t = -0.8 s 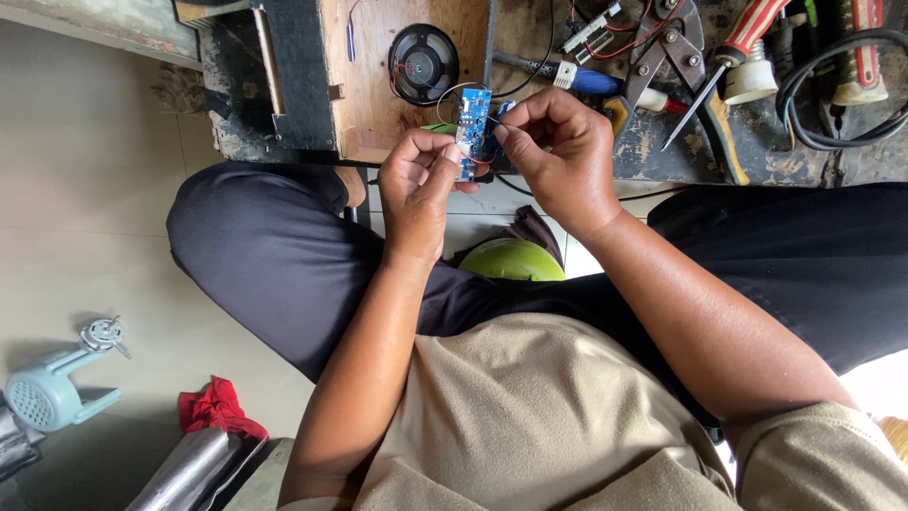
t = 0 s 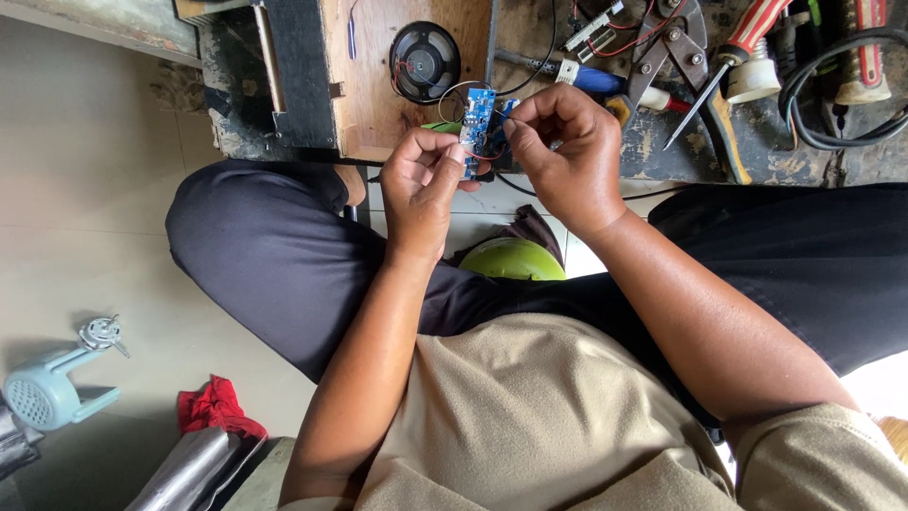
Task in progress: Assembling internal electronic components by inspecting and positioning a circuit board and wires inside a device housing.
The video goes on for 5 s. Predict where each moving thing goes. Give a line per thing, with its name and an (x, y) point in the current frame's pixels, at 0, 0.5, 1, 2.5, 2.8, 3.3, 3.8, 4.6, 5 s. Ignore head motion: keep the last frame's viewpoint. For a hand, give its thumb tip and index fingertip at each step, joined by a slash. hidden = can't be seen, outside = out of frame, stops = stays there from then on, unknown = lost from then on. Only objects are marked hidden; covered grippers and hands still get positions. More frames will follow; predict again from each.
thin black wire: (499, 115) (504, 110) (502, 110) (492, 125) (492, 125) (496, 119) (482, 141) (484, 130) (480, 133)
right hand: (512, 127)/(520, 129) (518, 120)/(526, 121) (517, 119)/(525, 121) (507, 137)/(516, 141) (506, 136)/(515, 142) (508, 129)/(517, 133) (498, 153)/(496, 147) (499, 140)/(502, 139) (492, 140)/(498, 140)

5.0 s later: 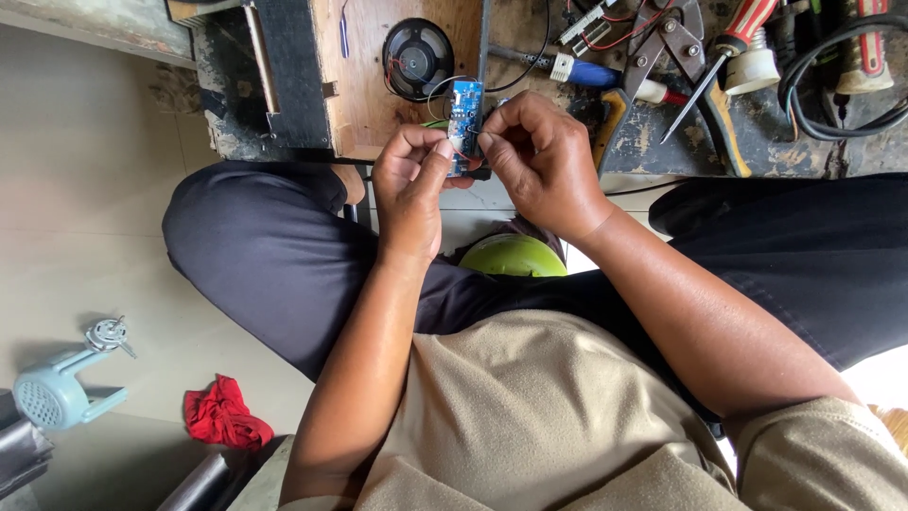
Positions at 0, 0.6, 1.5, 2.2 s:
left hand: (446, 149)/(443, 142) (447, 147)/(445, 142) (453, 147)/(449, 141) (461, 138)/(459, 136)

